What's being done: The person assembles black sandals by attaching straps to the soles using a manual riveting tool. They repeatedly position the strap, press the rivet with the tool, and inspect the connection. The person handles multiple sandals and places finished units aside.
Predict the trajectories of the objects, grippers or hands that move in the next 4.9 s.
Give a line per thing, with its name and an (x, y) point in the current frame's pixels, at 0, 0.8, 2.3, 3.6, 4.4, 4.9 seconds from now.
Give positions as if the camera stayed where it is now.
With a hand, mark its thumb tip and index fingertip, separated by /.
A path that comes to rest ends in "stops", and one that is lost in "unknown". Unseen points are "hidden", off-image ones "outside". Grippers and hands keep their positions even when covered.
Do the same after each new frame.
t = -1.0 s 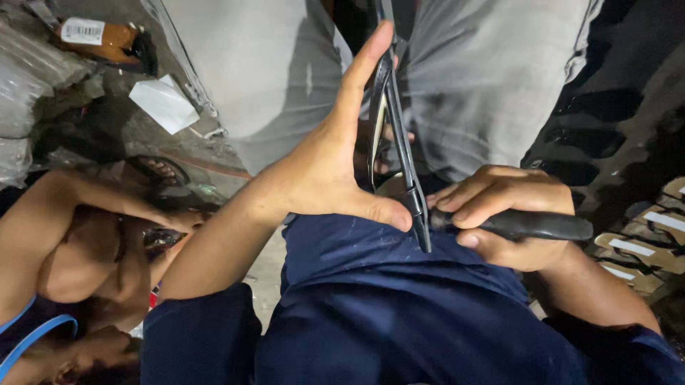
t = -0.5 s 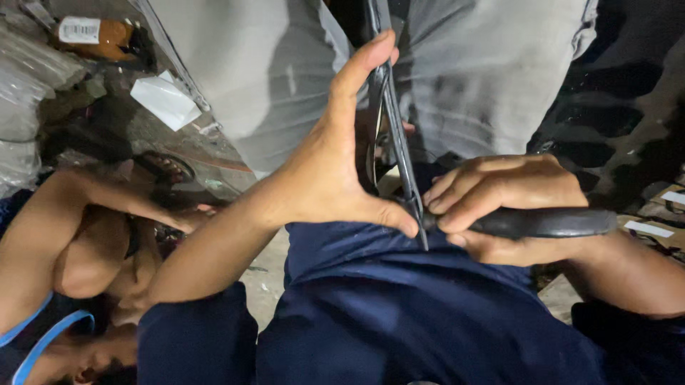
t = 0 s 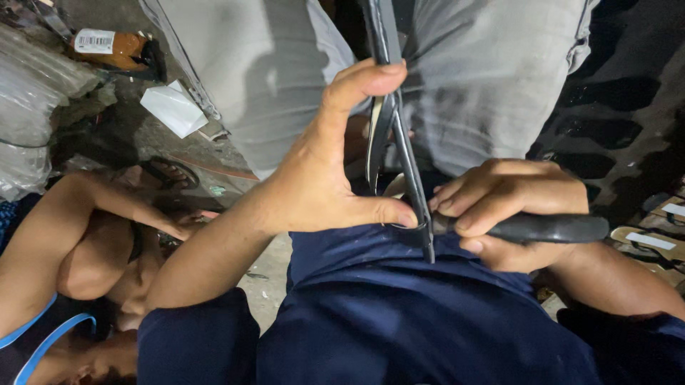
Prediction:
black strapped sandal: (396, 123) (397, 135) (429, 175) (430, 144) (377, 51) outside
black-handled hammer: (521, 228) (534, 217) (559, 181) (547, 208) (498, 176) (475, 160)
left hand: (413, 222)/(383, 80) (383, 181)/outside (408, 206)/(416, 59) (417, 215)/outside (418, 68)/outside outside
right hand: (460, 237)/(467, 223) (482, 245)/(481, 233) (508, 205)/(507, 186) (478, 221)/(481, 205) (445, 197)/(469, 169) (607, 40)/(652, 16)

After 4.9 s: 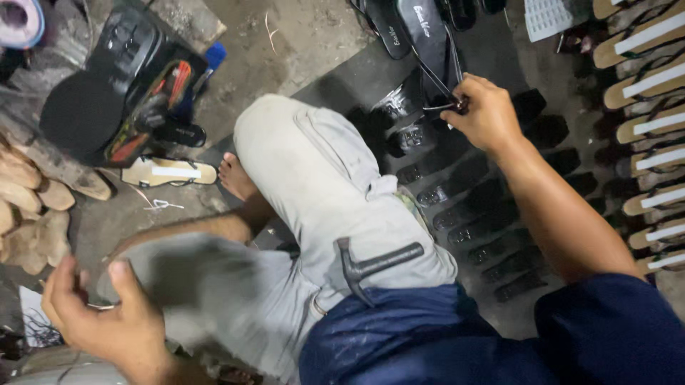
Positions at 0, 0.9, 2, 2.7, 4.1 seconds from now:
black strapped sandal: (430, 48) (398, 27) hidden hidden hidden
black strapless sandal sole: (105, 88) (105, 88) (148, 90) (137, 95) outside
left hand: (127, 263)/(86, 259) (147, 247)/(124, 245) (150, 106)/(103, 76) (151, 116)/(138, 105) (102, 120)/(29, 101)
right hand: (441, 117)/(454, 93) (408, 68)/(413, 47) (197, 81)/(155, 39) (184, 92)/(154, 64) (94, 26)/outside

